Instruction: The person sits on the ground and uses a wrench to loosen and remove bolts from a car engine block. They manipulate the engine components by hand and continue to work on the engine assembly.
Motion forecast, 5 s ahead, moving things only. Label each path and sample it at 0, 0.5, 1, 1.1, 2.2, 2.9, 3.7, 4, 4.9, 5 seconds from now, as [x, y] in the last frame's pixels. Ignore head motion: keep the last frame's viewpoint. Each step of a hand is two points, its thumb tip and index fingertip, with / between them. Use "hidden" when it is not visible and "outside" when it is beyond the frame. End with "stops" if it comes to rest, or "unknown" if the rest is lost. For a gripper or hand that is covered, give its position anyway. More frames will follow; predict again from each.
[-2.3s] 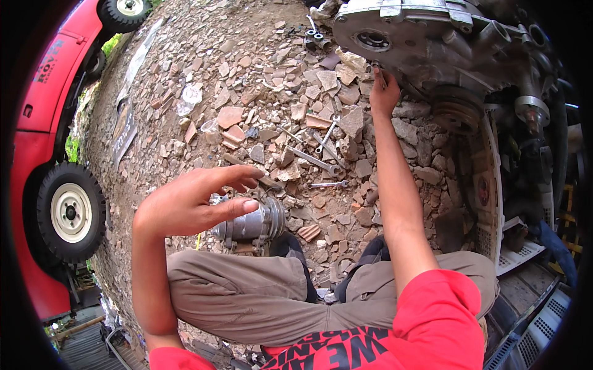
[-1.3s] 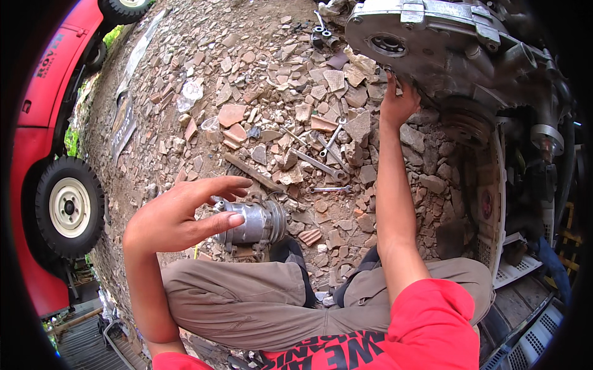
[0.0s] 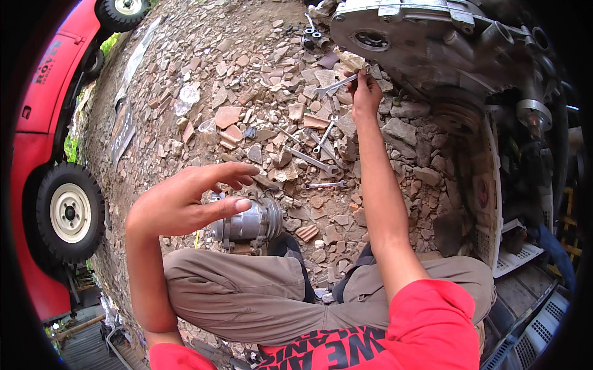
silver combination wrench: [338, 84] [312, 120] stops
silver combination wrench: [312, 25] [312, 25] [312, 25] [312, 25] [284, 21] [366, 85] [380, 74] [378, 74] [349, 69] [347, 71]
left hand: [248, 207]/[253, 172] [262, 166]/[261, 145] [279, 114]/[262, 107] [276, 115]/[259, 108] [274, 129]/[265, 115] [277, 113]/[267, 102] [290, 321]/[291, 272] [291, 314]/[293, 268] [267, 323]/[267, 268] [267, 319]/[267, 265]
right hand: [360, 69]/[353, 73] [317, 101]/[327, 100] [305, 84]/[310, 83] [308, 60]/[312, 62] [292, 22]/[297, 25] [360, 85]/[363, 92] [371, 69]/[371, 76] [366, 68]/[369, 78] [349, 60]/[344, 67] [348, 61]/[341, 67]

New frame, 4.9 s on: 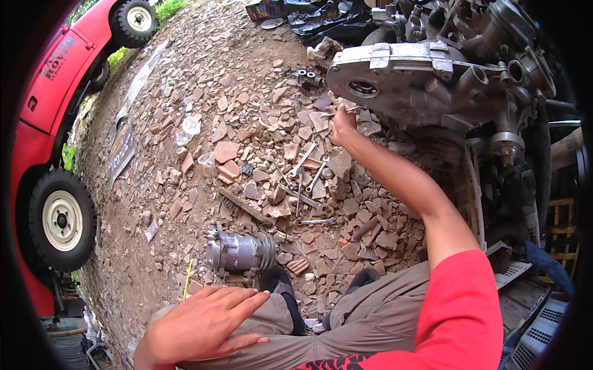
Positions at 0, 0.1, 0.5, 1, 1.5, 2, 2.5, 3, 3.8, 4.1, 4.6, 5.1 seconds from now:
silver combination wrench: [339, 112] [337, 114] [331, 128] [364, 113] [369, 119] [350, 120] [329, 121] [365, 116] [371, 118] [365, 115] [330, 119] [336, 120]
left hand: [265, 341]/[265, 293] [264, 338]/[264, 290] [261, 326]/[259, 279] [264, 332]/[266, 285] [263, 331]/[265, 282] [243, 323]/[250, 272] [253, 332]/[258, 278] [256, 333]/[263, 278] [254, 320]/[261, 266] [240, 332]/[250, 277] [254, 352]/[264, 289] [260, 350]/[268, 290]
right hand: [339, 103]/[335, 110] [338, 105]/[332, 110] [335, 120]/[333, 126] [360, 119]/[363, 124] [363, 115]/[368, 123] [362, 111]/[348, 117] [342, 103]/[333, 108] [364, 127]/[365, 127] [365, 116]/[370, 120] [360, 114]/[359, 120] [357, 109]/[341, 114] [339, 115]/[336, 121]

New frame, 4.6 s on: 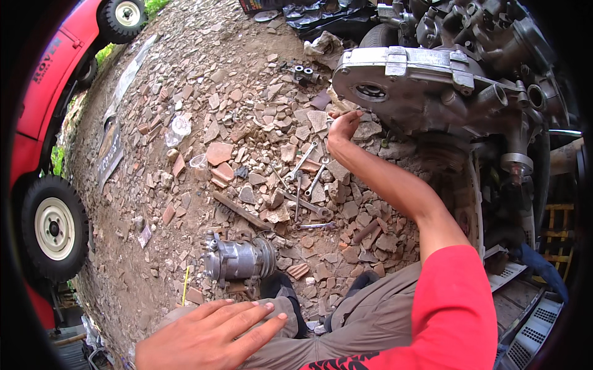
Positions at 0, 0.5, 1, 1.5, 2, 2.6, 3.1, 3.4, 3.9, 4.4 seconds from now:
silver combination wrench: [334, 119] [339, 120] [374, 118] [376, 118] [367, 115] [352, 127] [373, 119] [378, 124] stops
left hand: outside/[282, 319] outside/[285, 318] outside/[282, 316] [279, 361]/[288, 303] [273, 327]/[282, 270] [329, 236]/[324, 205] [330, 240]/[325, 205] [320, 236]/[314, 208] [305, 225]/[303, 204] [308, 186]/[312, 167]
right hand: [361, 109]/[344, 114] [342, 115]/[337, 121] [374, 122]/[376, 127] [372, 118]/[374, 123] [367, 116]/[363, 120] [351, 129]/[354, 133] [370, 121]/[373, 124] [373, 122]/[378, 127] [375, 124]/[381, 128] [372, 126]/[381, 132]

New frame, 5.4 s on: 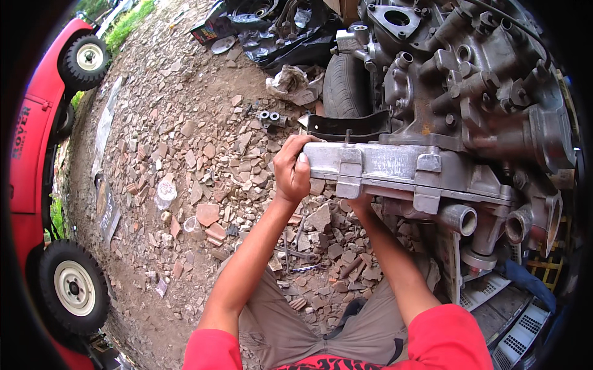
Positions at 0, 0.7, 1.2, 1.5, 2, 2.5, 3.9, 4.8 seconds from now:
silver combination wrench: hidden [355, 185] [354, 185] [356, 178] [350, 176] hidden [346, 241] [346, 241]
left hand: [311, 156]/[317, 141] [311, 142]/[316, 127] [308, 143]/[313, 128] [308, 142]/[315, 128] [308, 145]/[314, 130] [310, 150]/[318, 136] [313, 126]/[307, 113] [315, 151]/[309, 123]
right hand: [343, 181]/[347, 173] [348, 180]/[356, 185] [350, 180]/[357, 186] [356, 173]/[362, 180] [350, 169]/[353, 172] [350, 172]/[352, 167] [363, 203]/[369, 197] [309, 190]/[333, 149]

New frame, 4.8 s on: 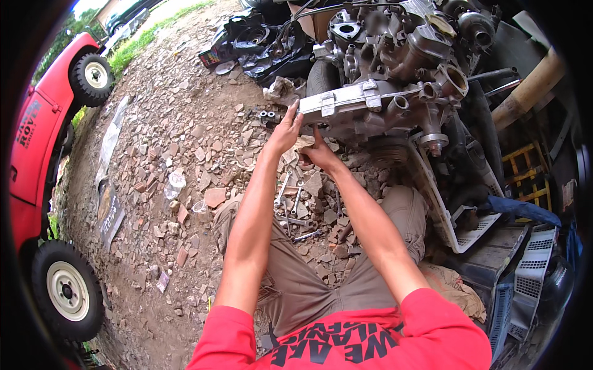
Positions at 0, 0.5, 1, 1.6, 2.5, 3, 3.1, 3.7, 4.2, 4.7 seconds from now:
left hand: [302, 115]/[296, 101] [298, 116]/[294, 102] [299, 116]/[296, 102] [301, 117]/[297, 102] [291, 160]/[276, 143] [287, 167]/[276, 159] [286, 167]/[276, 158] [279, 156]/[268, 149] [285, 146]/[276, 139] [301, 131]/[291, 122]
right hand: [300, 150]/[315, 123] [307, 148]/[313, 121] [307, 148]/[316, 123] [304, 152]/[315, 123] [329, 173]/[338, 174] [301, 204]/[305, 200] [297, 207]/[302, 203] [295, 219]/[300, 217] [288, 196]/[283, 191] [303, 192]/[300, 187]

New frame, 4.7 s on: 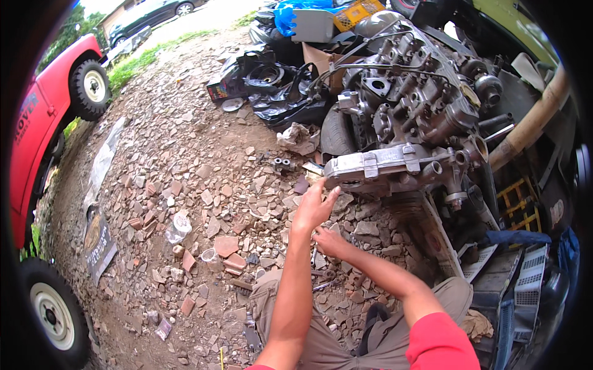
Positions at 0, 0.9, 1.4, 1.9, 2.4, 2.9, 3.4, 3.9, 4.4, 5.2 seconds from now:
small silver wrench: [322, 286] [322, 286] [322, 286] [322, 286] [322, 286] [322, 286] [322, 286] [341, 273] [457, 218] [475, 171]
left hand: [338, 189]/[325, 177] [334, 180]/[337, 164] [327, 219]/[316, 201] [380, 277]/[358, 265] [397, 267]/[374, 259] [381, 284]/[354, 277] [368, 316]/[349, 315] [380, 309]/[361, 300] [436, 237]/[426, 231] [453, 172]/[445, 167]
right hand: [321, 244]/[318, 238] [465, 137]/[477, 128] [464, 139]/[471, 132] [468, 140]/[467, 130] [458, 138]/[457, 122] [467, 182]/[464, 167] [333, 282]/[329, 276] [341, 276]/[339, 271] [456, 202]/[451, 197] [477, 171]/[474, 167]

